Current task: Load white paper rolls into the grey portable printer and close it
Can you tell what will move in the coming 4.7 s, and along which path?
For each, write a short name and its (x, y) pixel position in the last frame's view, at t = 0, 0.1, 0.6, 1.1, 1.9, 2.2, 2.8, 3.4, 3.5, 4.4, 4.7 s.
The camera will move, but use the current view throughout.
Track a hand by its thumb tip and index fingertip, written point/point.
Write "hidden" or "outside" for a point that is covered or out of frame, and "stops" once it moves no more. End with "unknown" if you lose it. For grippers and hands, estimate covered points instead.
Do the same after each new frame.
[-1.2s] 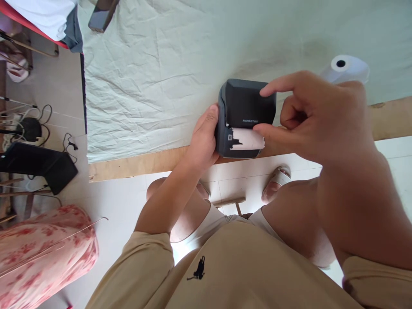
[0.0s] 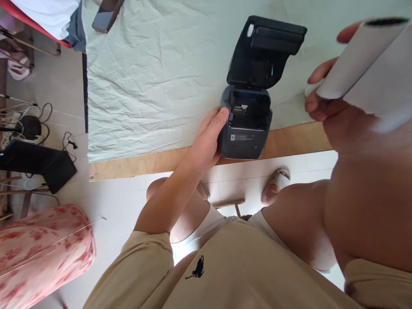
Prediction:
thin white paper roll with wide core: (360, 58) (351, 75) (288, 97) stops
thick white paper roll with narrow core: (342, 74) (342, 74) (342, 74) (342, 74) (368, 56) (259, 103) (253, 111) (249, 123) (248, 123) (247, 140) (249, 143)
left hand: (227, 102)/(237, 113) (227, 103)/(237, 114) (224, 103)/(237, 113) (224, 97)/(237, 113) (221, 98)/(238, 113) (233, 109)/(237, 111) (238, 110)/(240, 113) (248, 122)/(237, 114) (246, 122)/(236, 111) (248, 135)/(236, 110) (243, 110)/(237, 108)
right hand: (341, 50)/(314, 52) (314, 71)/(323, 73) (272, 110)/(283, 91) (316, 95)/(347, 43) (337, 80)/(375, 31) (258, 114)/(247, 105) (266, 105)/(254, 116) (255, 134)/(257, 138) (256, 125)/(259, 117) (318, 104)/(313, 102) (257, 117)/(288, 145)

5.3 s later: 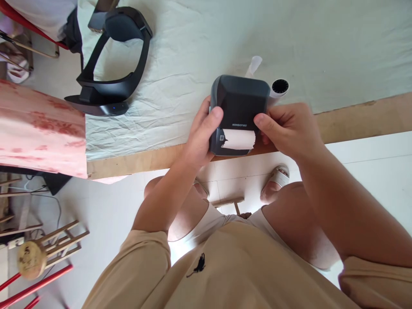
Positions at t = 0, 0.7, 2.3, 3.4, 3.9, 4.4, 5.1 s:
thin white paper roll with wide core: (277, 90) (277, 90) (277, 90) (278, 90) (283, 96) (280, 100) (275, 106)
thick white paper roll with narrow core: (238, 138) (238, 136) (366, 63) (324, 76) stops
left hand: (213, 100)/(232, 101) (229, 104)/(230, 109) (234, 105)/(233, 109) (229, 96)/(237, 110) (231, 95)/(235, 109) (231, 98)/(235, 109) (230, 104)/(235, 110)
right hand: (245, 118)/(271, 137) (277, 92)/(261, 135) (351, 52)/(352, 51) (267, 106)/(269, 77) (268, 112)/(271, 91) (268, 115)/(271, 88) (265, 122)/(261, 93)

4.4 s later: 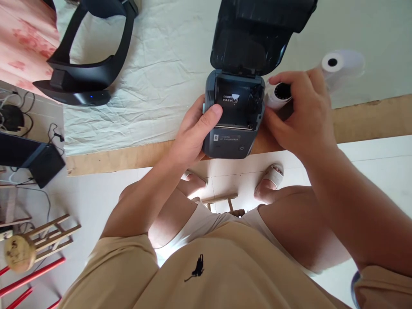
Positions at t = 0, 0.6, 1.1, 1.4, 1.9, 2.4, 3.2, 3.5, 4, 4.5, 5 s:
grey portable printer: (234, 110) (236, 112) (234, 113) (231, 116) (235, 113) (238, 115) (235, 113) (240, 109) (239, 118) (237, 113) (237, 112)
thin white paper roll with wide core: (279, 95) (274, 102) (249, 95) (234, 102) (234, 119) (238, 144) (231, 139) (239, 116) (244, 120) (335, 84) (285, 96)
left hand: (222, 90)/(229, 103) (221, 98)/(229, 105) (220, 97)/(229, 106) (217, 105)/(226, 110) (237, 117)/(226, 100) (241, 128)/(229, 101) (193, 83)/(223, 101) (201, 85)/(226, 103) (213, 89)/(226, 115) (211, 88)/(235, 102) (213, 86)/(234, 103)
right hand: (266, 111)/(271, 80) (262, 119)/(258, 85) (249, 109)/(247, 98) (243, 106)/(236, 109) (249, 138)/(252, 138) (256, 121)/(263, 75) unknown

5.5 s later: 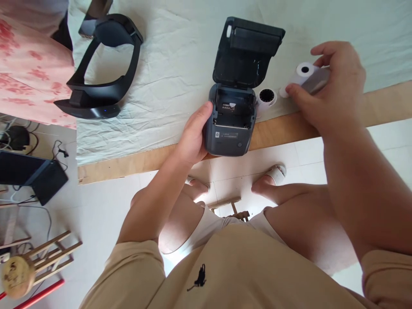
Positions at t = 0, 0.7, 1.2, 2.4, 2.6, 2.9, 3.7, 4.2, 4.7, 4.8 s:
thick white paper roll with narrow core: (303, 76) (279, 83) (239, 116) (232, 138) (232, 137) (231, 136) (230, 130) (235, 115) (352, 46) (353, 54)
left hand: (199, 91)/(228, 107) (216, 100)/(226, 110) (222, 106)/(225, 111) (218, 98)/(223, 109) (221, 110)/(224, 105) (219, 110)/(220, 105) (199, 100)/(223, 105) (216, 100)/(227, 111) (205, 101)/(221, 111) (208, 103)/(221, 111)
right hand: (284, 96)/(305, 54) (266, 113)/(291, 51) (248, 115)/(243, 123) (235, 121)/(262, 139) (233, 119)/(261, 138) (234, 121)/(256, 139) (243, 118)/(278, 132) (237, 118)/(237, 110) (358, 20)/(312, 26) (321, 54)/(342, 56)

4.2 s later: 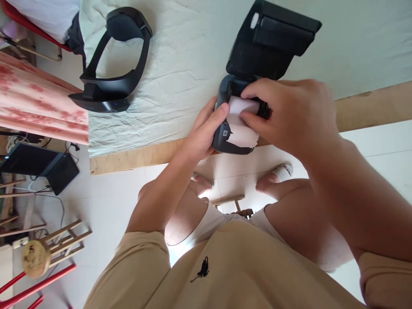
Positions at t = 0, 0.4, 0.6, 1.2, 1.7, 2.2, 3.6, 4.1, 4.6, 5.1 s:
thick white paper roll with narrow core: (243, 109) (375, 33) (375, 42) (348, 55) (326, 66) stops
left hand: (226, 93)/(236, 104) (214, 95)/(229, 105) (216, 96)/(229, 105) (220, 95)/(232, 102) (217, 96)/(231, 103) (219, 91)/(233, 102) (214, 94)/(231, 101) stops
right hand: (245, 112)/(245, 104) (384, 3)/(330, 13) (338, 44)/(362, 45) (301, 90)/(289, 69) (278, 112)/(273, 76) (267, 111)/(265, 97) (263, 105)/(266, 84) (259, 107)/(264, 80) (257, 109)/(264, 90) (262, 105)/(266, 87)

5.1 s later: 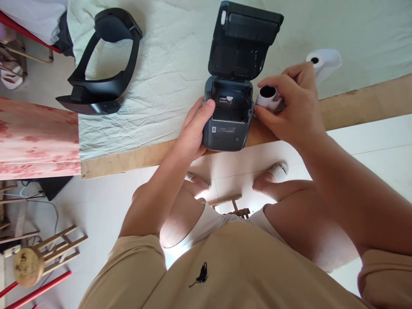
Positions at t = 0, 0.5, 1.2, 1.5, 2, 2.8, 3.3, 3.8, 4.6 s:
thin white paper roll with wide core: (267, 96) (266, 94) (267, 97) (265, 99) (267, 98) (268, 100) (278, 90) (240, 90) (229, 115)
left hand: (206, 95)/(223, 100) (201, 93)/(222, 102) (199, 90)/(222, 101) (198, 88)/(224, 101) (201, 88)/(222, 102) (203, 90)/(222, 104) (203, 86)/(223, 101) (211, 92)/(223, 101) (231, 114)/(220, 96)
right hand: (252, 105)/(256, 87) (263, 108)/(256, 85) (251, 107)/(260, 84) (250, 112)/(250, 91) (257, 112)/(258, 83) (247, 115)/(252, 88) (255, 106)/(278, 66) (235, 99)/(239, 98) (249, 104)/(263, 59)

